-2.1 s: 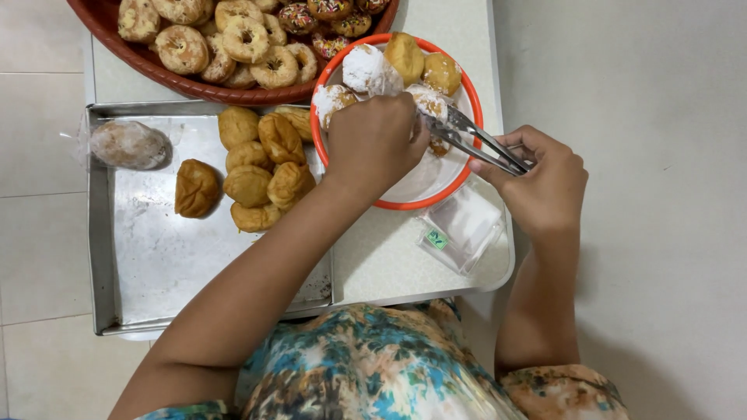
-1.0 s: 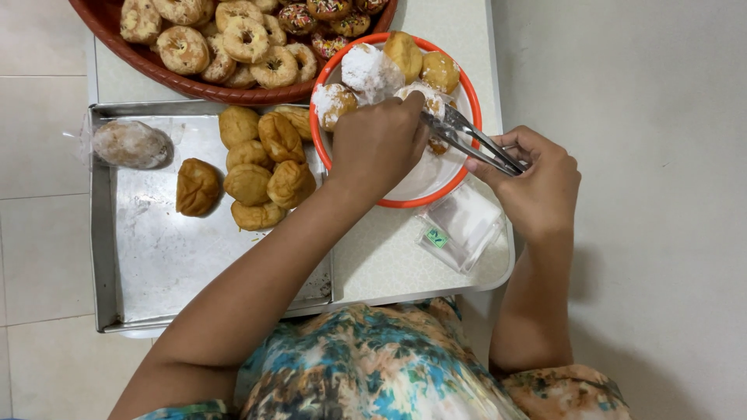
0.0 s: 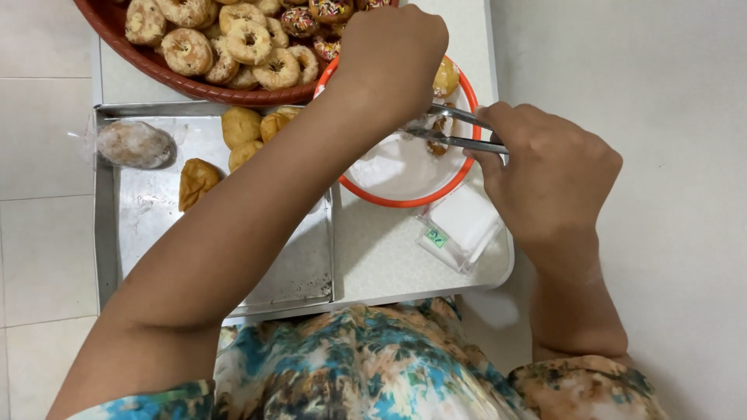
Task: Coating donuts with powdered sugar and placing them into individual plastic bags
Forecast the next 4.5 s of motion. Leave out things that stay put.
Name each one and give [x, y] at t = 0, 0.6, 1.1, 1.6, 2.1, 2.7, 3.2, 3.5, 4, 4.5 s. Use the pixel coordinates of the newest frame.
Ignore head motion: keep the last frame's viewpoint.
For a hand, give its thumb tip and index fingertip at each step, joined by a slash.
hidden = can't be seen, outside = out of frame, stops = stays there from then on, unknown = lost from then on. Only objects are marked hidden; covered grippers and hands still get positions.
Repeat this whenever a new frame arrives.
metal tongs: [462, 129] [470, 132] [487, 124] [504, 131] [431, 159] stops
powdered sugar donut: hidden hidden [422, 117] [392, 115] [398, 109] [401, 87] [410, 83] [414, 94] [413, 101] [404, 104]
small clear plastic bag: hidden hidden [425, 109] [400, 108] [402, 101] [404, 75] [411, 75] [412, 85] [414, 92] [404, 96]
left hand: [400, 81]/[418, 70] [422, 87]/[411, 84] [418, 158]/[397, 116] [403, 141]/[367, 126] [405, 134]/[392, 116] [420, 99]/[403, 89] [419, 96]/[391, 59] [396, 72]/[376, 70] [390, 78]/[381, 84] [378, 71]/[379, 83]
right hand: [485, 134]/[485, 125] [497, 146]/[496, 122] [497, 143]/[511, 115] [516, 164]/[532, 122] [433, 188]/[441, 134] [434, 66]/[452, 58] [443, 56]/[441, 59] [441, 63]/[437, 68] [441, 70]/[437, 75] [440, 89]/[412, 70]

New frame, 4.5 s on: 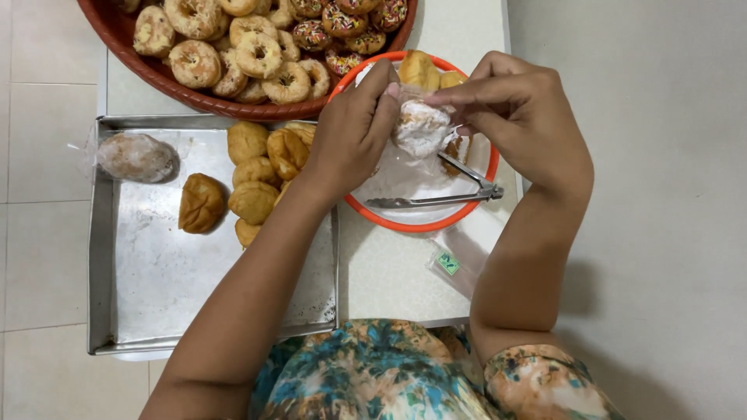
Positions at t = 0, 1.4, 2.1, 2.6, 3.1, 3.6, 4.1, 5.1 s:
powdered sugar donut: [421, 126] [428, 132] [429, 131] [427, 148] [430, 154] [428, 123] [452, 113] [434, 126]
small clear plastic bag: [421, 117] [426, 126] [434, 123] [434, 134] [439, 140] [434, 111] [456, 104] [435, 117]
left hand: [395, 90]/[395, 103] [403, 102]/[405, 109] [450, 163]/[433, 111] [450, 168]/[427, 144] [450, 174]/[422, 152] [435, 143]/[402, 107] [405, 90]/[409, 74] [412, 96]/[406, 100]
right hand: [460, 111]/[432, 90] [475, 126]/[416, 120] [481, 103]/[468, 115] [431, 114]/[423, 79] [427, 124]/[413, 89] [445, 78]/[466, 102] [484, 97]/[494, 84] [461, 86]/[476, 102]

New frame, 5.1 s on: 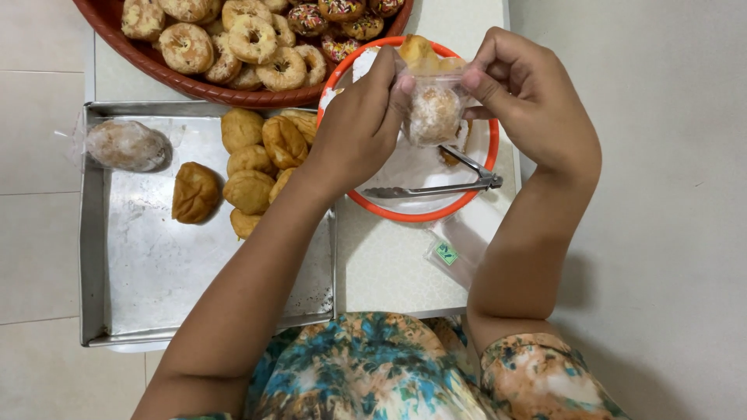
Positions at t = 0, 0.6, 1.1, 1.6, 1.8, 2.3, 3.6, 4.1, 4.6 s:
powdered sugar donut: [433, 113] [407, 84] [85, 112] [147, 138] [177, 131] [177, 131] [177, 131] [127, 130] [135, 139]
small clear plastic bag: [434, 103] [413, 75] [70, 102] [133, 134] [168, 121] [168, 121] [161, 119] [116, 122] [125, 131]
donut in tied plastic bag: [126, 146] [126, 146] [126, 146] [126, 146] [126, 146] [126, 146] [126, 146] [87, 144] [84, 142]
left hand: [411, 80]/[405, 85] [400, 55]/[383, 56] outside/[17, 113] [91, 161]/[89, 162] [26, 146]/[44, 171] [452, 138]/[434, 137] [101, 98]/[90, 102] [34, 119]/[36, 125] unknown
right hand: [461, 70]/[477, 87] [482, 61]/[477, 110] [521, 97]/[476, 89] [458, 90]/[475, 129] [476, 73]/[491, 116] [458, 82]/[470, 121] [484, 93]/[490, 54] [486, 92]/[491, 58] [477, 96]/[480, 112]

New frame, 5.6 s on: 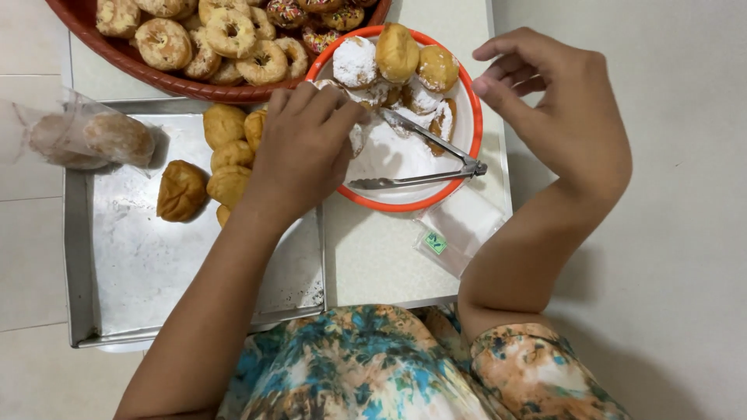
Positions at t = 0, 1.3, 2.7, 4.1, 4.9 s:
metal tongs: [428, 157] [411, 152] [407, 129] [353, 79] [348, 78]
powdered sugar donut: [326, 103] [326, 103] [363, 121] [388, 163] [388, 163]
left hand: [336, 128]/[357, 118] [216, 98]/[223, 92] stops
right hand: [480, 84]/[477, 61] [420, 181]/[430, 140] [418, 159]/[419, 102] [364, 93]/[363, 70] [361, 90]/[357, 70]

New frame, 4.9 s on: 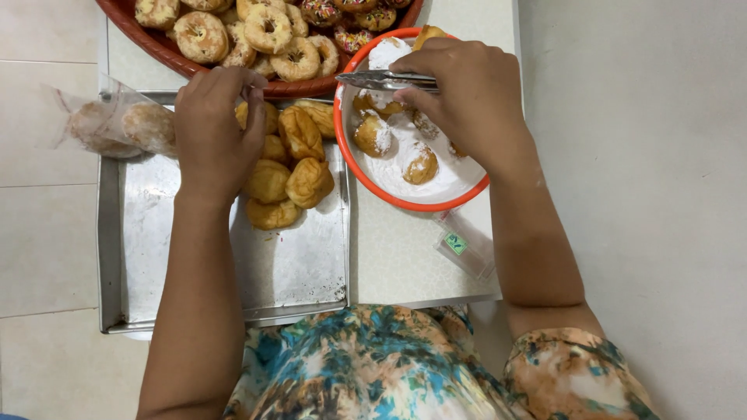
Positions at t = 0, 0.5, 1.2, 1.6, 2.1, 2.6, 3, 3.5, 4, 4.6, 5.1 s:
metal tongs: [391, 81] [401, 92] [400, 98] [468, 140] [444, 149] [451, 153] [462, 164] [485, 164] [466, 154] [434, 158] [472, 166]
powdered sugar donut: [419, 165] [419, 165] [419, 165] [419, 165] [408, 148] [416, 154] [426, 165] [429, 166] [413, 150] [410, 144] [410, 144]
right hand: [398, 92]/[395, 73] [408, 105]/[403, 82] [409, 109]/[402, 85] [477, 163]/[477, 124] [450, 174]/[451, 133] [456, 179]/[455, 134] [468, 185]/[462, 140] [490, 182]/[495, 151] [464, 173]/[470, 147] [442, 188]/[457, 155] [476, 185]/[493, 165]

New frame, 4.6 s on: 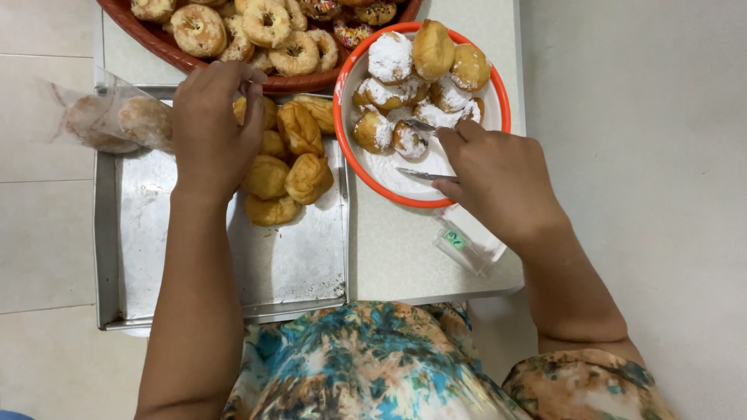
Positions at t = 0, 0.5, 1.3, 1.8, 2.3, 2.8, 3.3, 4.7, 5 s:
metal tongs: [434, 154] [473, 162] [460, 135] [462, 128] [450, 143] [458, 152] [457, 150] [455, 144] [464, 138]
powdered sugar donut: [410, 140] [409, 140] [409, 140] [409, 140] [410, 139] [420, 147] [411, 134] [411, 141] [424, 134]
right hand: [442, 184]/[457, 151] [476, 181]/[494, 161] [468, 146]/[470, 126] [471, 140]/[475, 122] [453, 161]/[460, 127] [456, 173]/[465, 141] [456, 175]/[469, 139] [458, 164]/[460, 128] [459, 159]/[466, 127]

